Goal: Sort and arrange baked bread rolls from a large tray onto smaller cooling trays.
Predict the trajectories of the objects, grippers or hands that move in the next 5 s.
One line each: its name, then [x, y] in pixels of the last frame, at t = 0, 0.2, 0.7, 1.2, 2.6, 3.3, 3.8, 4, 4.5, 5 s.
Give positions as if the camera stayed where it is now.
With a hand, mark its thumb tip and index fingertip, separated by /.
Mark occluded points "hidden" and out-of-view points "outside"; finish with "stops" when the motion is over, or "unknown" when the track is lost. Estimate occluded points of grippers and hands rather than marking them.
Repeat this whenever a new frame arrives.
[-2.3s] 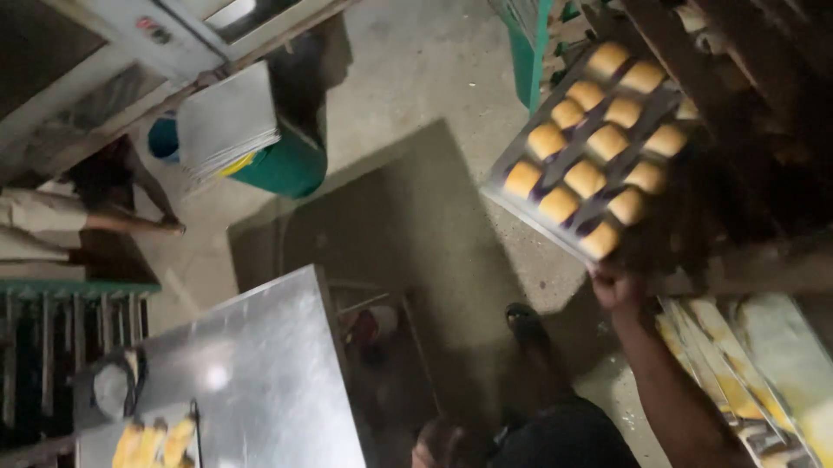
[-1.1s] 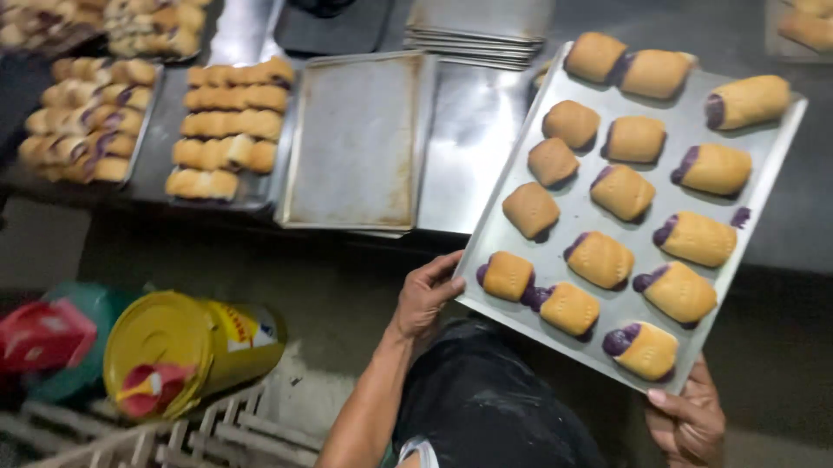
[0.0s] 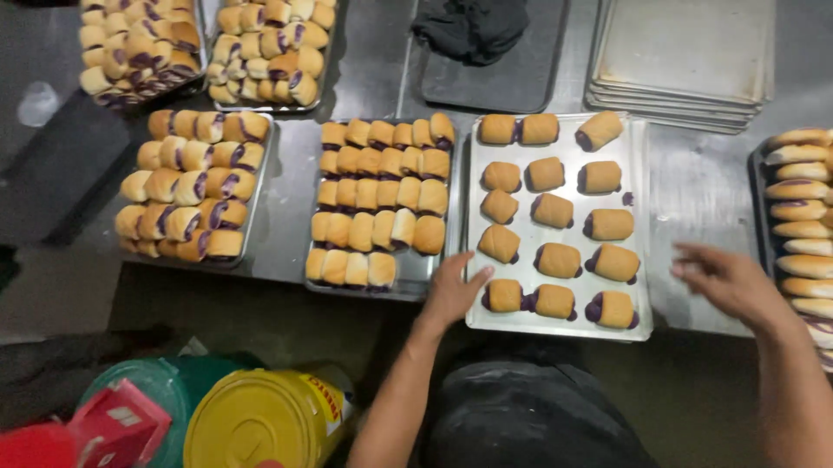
large metal baking tray: [557, 226] [557, 240] [545, 240] [586, 221] stops
purple-filled bread roll 1: [497, 129] [499, 141] [505, 137] [539, 120] stops
purple-filled bread roll 2: [539, 129] [539, 143] [544, 143] [583, 126] stops
purple-filled bread roll 3: [600, 130] [601, 144] [598, 153] [643, 140] stops
purple-filled bread roll 4: [502, 177] [503, 191] [502, 185] [537, 166] stops
purple-filled bread roll 5: [545, 174] [546, 186] [547, 185] [569, 163] stops
purple-filled bread roll 6: [601, 177] [600, 193] [599, 197] [625, 184] [573, 197] [454, 251] [451, 287] [449, 282] [450, 281] [442, 289]
purple-filled bread roll 7: [500, 205] [500, 219] [498, 216] [530, 192] stops
purple-filled bread roll 8: [553, 211] [552, 225] [548, 224] [584, 206] stops
purple-filled bread roll 9: [610, 224] [610, 239] [603, 242] [634, 224] stops
purple-filled bread roll 10: [500, 243] [499, 255] [493, 247] [510, 221] stops
purple-filled bread roll 11: [558, 260] [556, 275] [547, 274] [579, 256] stops
purple-filled bread roll 12: [616, 263] [615, 276] [604, 277] [621, 259] stops
purple-filled bread roll 13: [504, 295] [500, 311] [486, 306] [504, 282] [415, 259] [380, 251] [426, 284] [429, 281] [431, 280] [421, 287]
purple-filled bread roll 14: [553, 302] [550, 316] [536, 312] [567, 294] stops
purple-filled bread roll 15: [613, 309] [613, 323] [597, 321] [611, 305] stops
left hand: [491, 275]/[473, 258] [493, 228]/[470, 217] [494, 201]/[464, 202] [494, 288]/[498, 256] [387, 259]/[404, 238] [362, 266]/[357, 228] [406, 295]/[407, 260] [413, 296]/[415, 262] [413, 295]/[414, 262] [413, 270]/[408, 248]
right hand: [673, 272]/[677, 249] [638, 165]/[652, 151] [596, 118]/[613, 145] [632, 203]/[636, 176] [586, 200]/[576, 187] [439, 270]/[459, 231] [432, 301]/[459, 268] [431, 299]/[455, 264] [437, 298]/[457, 268] [578, 254]/[603, 237]

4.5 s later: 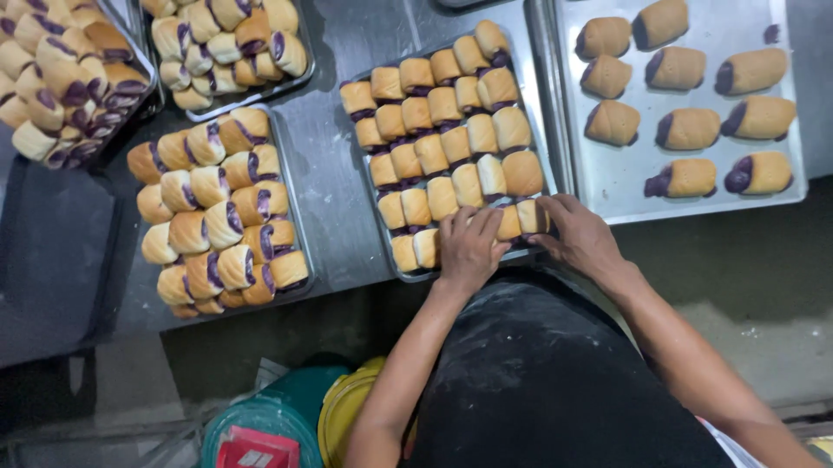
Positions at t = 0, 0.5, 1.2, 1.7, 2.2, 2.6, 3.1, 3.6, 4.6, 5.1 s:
purple-filled bread roll 5: [661, 22] [661, 22] [662, 29] [720, 32] [577, 111] [427, 105] [382, 82] [360, 89] [389, 71] [389, 71]
purple-filled bread roll 10: [613, 122] [613, 122] [627, 121] [645, 134] [421, 159] [326, 126] [347, 103] [346, 103] [355, 86] [355, 86]
left hand: [507, 248]/[498, 213] [504, 222]/[490, 200] [641, 146]/[590, 118] [646, 159]/[623, 120] [440, 171]/[402, 137] [348, 143]/[314, 109] [357, 127]/[340, 84] [358, 126]/[337, 85] [435, 108]/[419, 84] [611, 88]/[571, 60]
right hand: [532, 240]/[542, 199] [696, 133]/[721, 103] [652, 38]/[650, 23] [745, 12]/[724, 17] [600, 91]/[585, 87] [436, 111]/[436, 84] [384, 107]/[393, 65] [374, 114]/[364, 69] [581, 133]/[590, 102] [700, 74]/[716, 38]

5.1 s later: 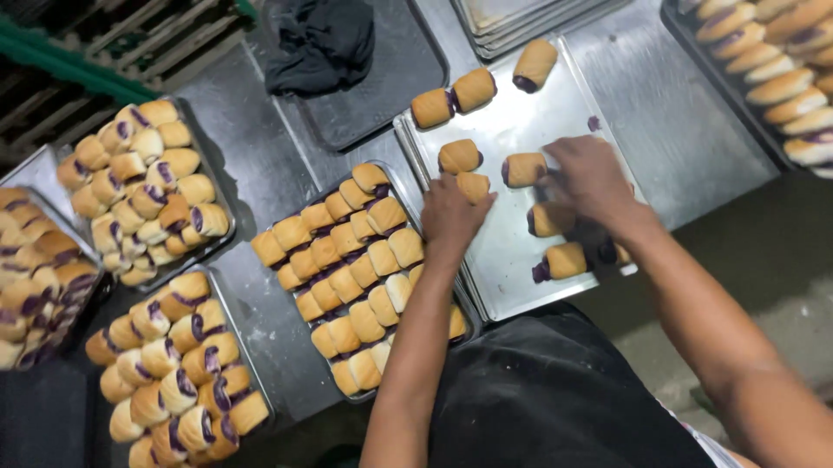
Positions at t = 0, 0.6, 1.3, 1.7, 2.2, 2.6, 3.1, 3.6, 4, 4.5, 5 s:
purple-filled bread roll 1: [432, 108] [432, 108] [432, 108] [432, 108] [432, 108] [451, 114] [466, 102] [382, 171] [369, 177] [376, 184] [376, 184]
purple-filled bread roll 4: [459, 156] [459, 156] [459, 156] [459, 156] [459, 156] [459, 156] [484, 178] [366, 304] [287, 328] [305, 272] [303, 272]
purple-filled bread roll 7: [472, 187] [385, 248] [328, 208] [328, 206] [327, 216] stops
purple-filled bread roll 8: [525, 169] [504, 167] [344, 193] [342, 195] [346, 204] stops
left hand: [489, 196]/[450, 179] [401, 262]/[373, 230] [339, 219]/[320, 197] [344, 222]/[320, 193] [344, 237]/[317, 213] [480, 186]/[465, 155] [490, 192]/[473, 167] [376, 321]/[354, 291] [297, 342]/[267, 323] [310, 294]/[280, 263] [308, 290]/[278, 262]
right hand: [553, 177]/[553, 149] [499, 190]/[499, 145] [341, 209]/[346, 171] [340, 215]/[343, 177] [489, 93]/[498, 78] [461, 135]/[439, 93] [471, 99]/[467, 77] [390, 194]/[380, 146] [373, 207]/[358, 156] [432, 224]/[440, 182] [522, 231]/[541, 200]

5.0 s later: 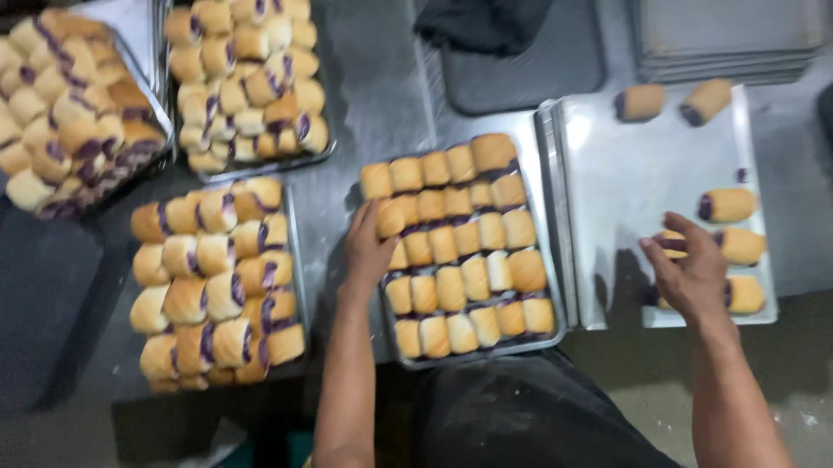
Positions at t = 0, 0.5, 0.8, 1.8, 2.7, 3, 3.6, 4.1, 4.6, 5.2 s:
purple-filled bread roll 2: [640, 103] [640, 103] [650, 100] [636, 166] [425, 218] [424, 222] [433, 221] stops
purple-filled bread roll 3: [705, 101] [703, 96] [724, 95] [686, 151] [454, 212] [450, 216] [459, 215] stops
purple-filled bread roll 9: [728, 204] [728, 204] [728, 204] [728, 204] [728, 204] [728, 204] [728, 204] [736, 207] [763, 193] [519, 203]
purple-filled bread roll 14: [693, 291] [693, 291] [693, 291] [693, 291] [693, 291] [693, 291] [693, 291] [705, 298] [712, 294] [491, 208]
left hand: [397, 237]/[382, 198] [424, 265]/[392, 242] [474, 278]/[452, 260] [632, 193]/[630, 148] [429, 232]/[426, 203] [432, 240]/[422, 203] [469, 262]/[454, 221] [697, 322]/[700, 293] [706, 311]/[718, 276] [479, 226]/[499, 207]
right hand: [649, 240]/[674, 216] [668, 130]/[691, 85] [632, 127]/[641, 76] [685, 176]/[690, 137] [466, 238]/[460, 191] [459, 237]/[452, 192] [587, 273]/[597, 243] [748, 222]/[742, 193] [756, 208]/[782, 183] [521, 212]/[541, 197]

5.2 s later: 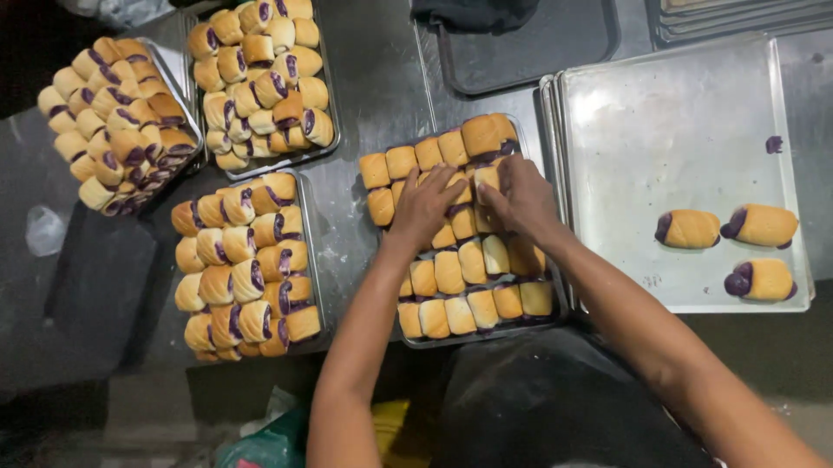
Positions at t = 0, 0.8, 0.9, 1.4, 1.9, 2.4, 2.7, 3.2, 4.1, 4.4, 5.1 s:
purple-filled bread roll 9: [487, 181] [475, 178] [471, 177] [482, 185] stops
purple-filled bread roll 11: [689, 229] [689, 229] [689, 229] [689, 229] [707, 219] [559, 237] [424, 275] [401, 253] [404, 250] hidden hidden
purple-filled bread roll 12: [761, 225] [761, 225] [761, 225] [759, 204] [805, 192] [652, 208] [486, 258] [400, 254] [416, 243] stops
purple-filled bread roll 15: [763, 279] [763, 279] [763, 279] [763, 279] [763, 279] [763, 279] [763, 279] [763, 279] [771, 305] [741, 283] [732, 250]
left hand: [447, 205]/[464, 185] [453, 211]/[446, 181] [450, 212]/[441, 179] [600, 222]/[600, 185] [719, 238]/[715, 206] [565, 267]/[547, 220] [440, 291]/[412, 255] [406, 276]/[387, 245] [424, 277]/[404, 241] [422, 277]/[400, 242] [431, 264]/[411, 230]
right hand: [483, 190]/[504, 173] [474, 200]/[491, 176] [469, 199]/[484, 183] [743, 201]/[762, 169] outside [666, 214]/[657, 189] [490, 273]/[488, 234] [411, 269]/[421, 232] [775, 321]/[783, 277] [735, 306]/[755, 261] [698, 254]/[744, 234]

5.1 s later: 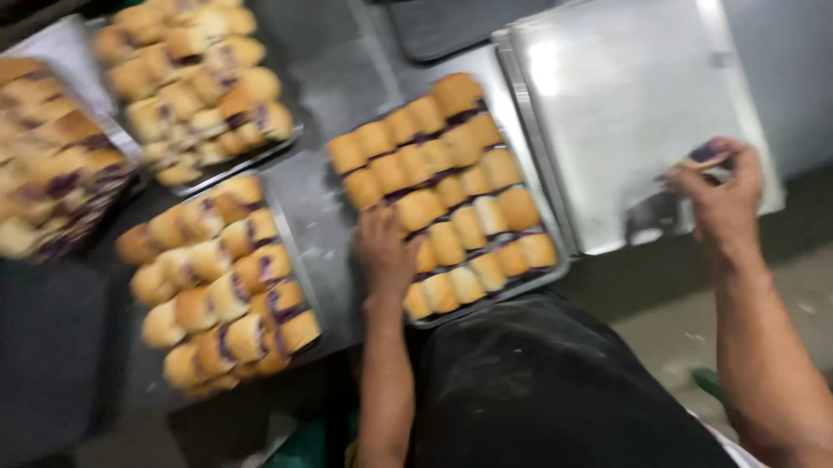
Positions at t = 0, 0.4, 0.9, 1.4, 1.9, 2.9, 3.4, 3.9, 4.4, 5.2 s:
purple-filled bread roll 15: [700, 161] [445, 197] [441, 190] hidden hidden hidden hidden hidden hidden hidden
left hand: [421, 240]/[395, 208] [418, 235]/[397, 202] [416, 232]/[396, 203] [574, 201]/[572, 175] outside outside outside outside outside outside
right hand: [670, 173]/[705, 147] [440, 205]/[460, 183] [460, 204]/[481, 180] [672, 238]/[685, 216] outside outside outside outside outside outside

